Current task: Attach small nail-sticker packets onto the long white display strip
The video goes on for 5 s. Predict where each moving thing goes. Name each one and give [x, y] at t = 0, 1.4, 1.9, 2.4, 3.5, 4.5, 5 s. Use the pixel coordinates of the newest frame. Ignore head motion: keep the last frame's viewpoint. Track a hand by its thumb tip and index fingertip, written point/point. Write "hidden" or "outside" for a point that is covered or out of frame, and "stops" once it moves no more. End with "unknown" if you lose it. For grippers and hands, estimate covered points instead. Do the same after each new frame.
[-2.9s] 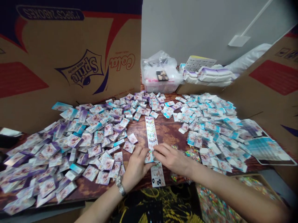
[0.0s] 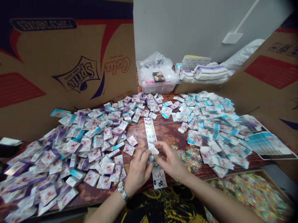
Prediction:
small blue-and-white printed box: [151, 155] [149, 155] [147, 157] [56, 131] hidden hidden hidden
long white nail-sticker strip: [152, 142] [152, 142] [152, 142] [152, 142] [154, 152] [155, 160] [149, 157]
left hand: [150, 161]/[153, 151] [149, 159]/[146, 142] [147, 160]/[145, 141] [67, 134]/[50, 122] [153, 157]/[161, 163] [150, 155]/[158, 155] [156, 165]/[157, 158]
right hand: [155, 155]/[153, 149] [153, 154]/[151, 149] [153, 160]/[148, 154] [154, 143]/[150, 137] [155, 150]/[149, 142] [162, 153]/[154, 150] [157, 153]/[151, 148]

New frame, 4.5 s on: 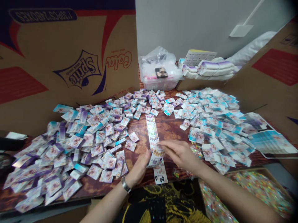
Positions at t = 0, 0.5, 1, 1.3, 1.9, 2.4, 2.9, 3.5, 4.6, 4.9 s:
small blue-and-white printed box: hidden hidden hidden hidden hidden [158, 137] [150, 149] [154, 155] stops
long white nail-sticker strip: [156, 156] [151, 153] [153, 150] [162, 148] hidden hidden hidden hidden hidden hidden
left hand: [152, 151]/[160, 151] [158, 161]/[158, 154] [151, 149]/[154, 152] [156, 154]/[155, 148] [153, 151]/[153, 149] [161, 146]/[156, 131] [153, 151]/[152, 142] [152, 158]/[152, 144] [151, 159]/[153, 145] [153, 158]/[155, 145]
right hand: [163, 150]/[156, 147] [158, 149]/[152, 145] [156, 157]/[150, 156] [157, 152]/[155, 145] [165, 116]/[165, 115] [165, 130]/[163, 133] [177, 145]/[177, 142] [163, 148]/[159, 145] [157, 153]/[154, 149] [159, 154]/[154, 151]

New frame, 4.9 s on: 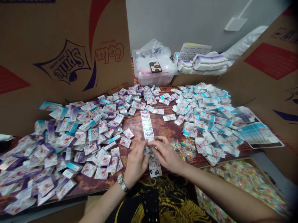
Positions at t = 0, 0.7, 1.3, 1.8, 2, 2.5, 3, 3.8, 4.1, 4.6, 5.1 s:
small blue-and-white printed box: [148, 150] [147, 146] [147, 151] [141, 152] [105, 128] hidden hidden hidden hidden hidden hidden
small blue-and-white printed box: [169, 118] [169, 118] [169, 118] [169, 118] [169, 118] [169, 118] [169, 118] [169, 118] [169, 118] [167, 119] [167, 140]
long white nail-sticker strip: [149, 136] [149, 136] [149, 136] [149, 136] [149, 136] [150, 145] [147, 151] [144, 149] [147, 148] [153, 148] hidden
left hand: [147, 153]/[149, 140] [145, 154]/[145, 141] [145, 152]/[141, 138] [140, 153]/[137, 137] [112, 136]/[103, 122] [144, 152]/[145, 146] unknown
right hand: [152, 149]/[148, 146] [149, 146]/[148, 143] [149, 153]/[143, 143] [146, 153]/[141, 142] [149, 141]/[146, 127] [150, 139]/[147, 136] [156, 147]/[148, 147] [150, 152]/[146, 151] [148, 150]/[147, 147] [168, 117]/[168, 117] [170, 127]/[170, 129]

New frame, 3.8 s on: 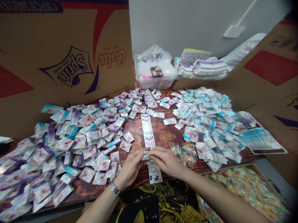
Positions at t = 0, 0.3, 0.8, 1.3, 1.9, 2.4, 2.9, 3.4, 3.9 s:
small blue-and-white printed box: [170, 121] [170, 121] [169, 123] [169, 144] [168, 144] [158, 152] [156, 151] [154, 152] [153, 152]
long white nail-sticker strip: [146, 155] [149, 153] [156, 152] hidden hidden hidden hidden hidden hidden
small clear packet of colorful candy: hidden hidden hidden hidden hidden hidden [162, 147] [155, 151] hidden
left hand: [145, 151]/[150, 149] [148, 155]/[147, 145] [155, 156]/[154, 149] [169, 148]/[167, 136] [162, 148]/[164, 139] [156, 156]/[156, 144] [155, 156]/[155, 145] [151, 158]/[154, 144] [150, 157]/[152, 144]
right hand: [151, 157]/[146, 156] [149, 154]/[147, 151] [169, 121]/[169, 121] [171, 131]/[171, 133] [178, 146]/[174, 147] [180, 146]/[177, 146] [168, 148]/[165, 149] [162, 159]/[156, 160] [156, 148]/[158, 145]

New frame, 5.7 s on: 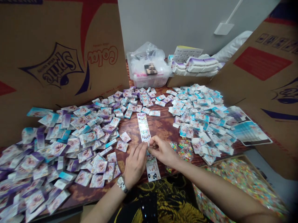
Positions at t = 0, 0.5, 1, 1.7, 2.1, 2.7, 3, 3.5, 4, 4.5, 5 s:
small blue-and-white printed box: [148, 151] [147, 152] [147, 152] [147, 152] [146, 151] [87, 130] hidden hidden hidden hidden hidden
long white nail-sticker strip: [146, 138] [146, 138] [146, 138] [146, 138] [146, 138] [146, 138] [146, 138] [147, 151] [148, 162] [141, 156] [144, 153]
left hand: [144, 155]/[148, 144] [146, 154]/[147, 143] [148, 156]/[148, 146] [145, 156]/[147, 145] [145, 155]/[145, 141] [97, 134]/[83, 120] [108, 142]/[99, 127] [146, 155]/[157, 161] [154, 162]/[157, 160] [146, 161]/[149, 152] [145, 154]/[143, 143]
right hand: [149, 148]/[150, 147] [153, 154]/[146, 148] [153, 155]/[146, 152] [149, 148]/[147, 146] [151, 150]/[145, 145] [150, 148]/[145, 132] [148, 151]/[143, 135] [148, 147]/[147, 147] [152, 146]/[149, 147] [152, 166]/[144, 163] [146, 154]/[144, 150]

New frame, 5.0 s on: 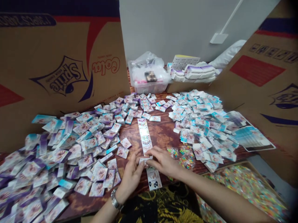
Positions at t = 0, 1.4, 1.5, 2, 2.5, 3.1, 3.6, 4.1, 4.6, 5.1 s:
small blue-and-white printed box: [155, 118] [162, 133] [163, 133] [156, 142] [151, 153] [151, 155] [151, 151] [160, 150] [159, 152] [156, 151]
long white nail-sticker strip: [145, 160] hidden hidden hidden hidden hidden [158, 145] [165, 146] [164, 147] hidden
small clear packet of colorful candy: hidden hidden hidden [170, 145] [158, 149] [156, 152] [157, 150] [163, 141] [165, 146] [161, 147]
left hand: [145, 161]/[143, 150] [162, 138]/[163, 135] [161, 138]/[163, 135] [152, 148]/[154, 137] [148, 159]/[152, 146] [151, 160]/[154, 146] [151, 159]/[156, 146] [153, 158]/[159, 146] [153, 159]/[159, 145] [149, 159]/[160, 149]
right hand: [147, 161]/[145, 157] [169, 149]/[168, 150] [171, 150]/[169, 150] [173, 143]/[171, 143] [165, 153]/[161, 154] [165, 156]/[159, 155] [162, 148]/[160, 150] [168, 139]/[166, 142] [168, 144]/[167, 147] [164, 147]/[164, 147]

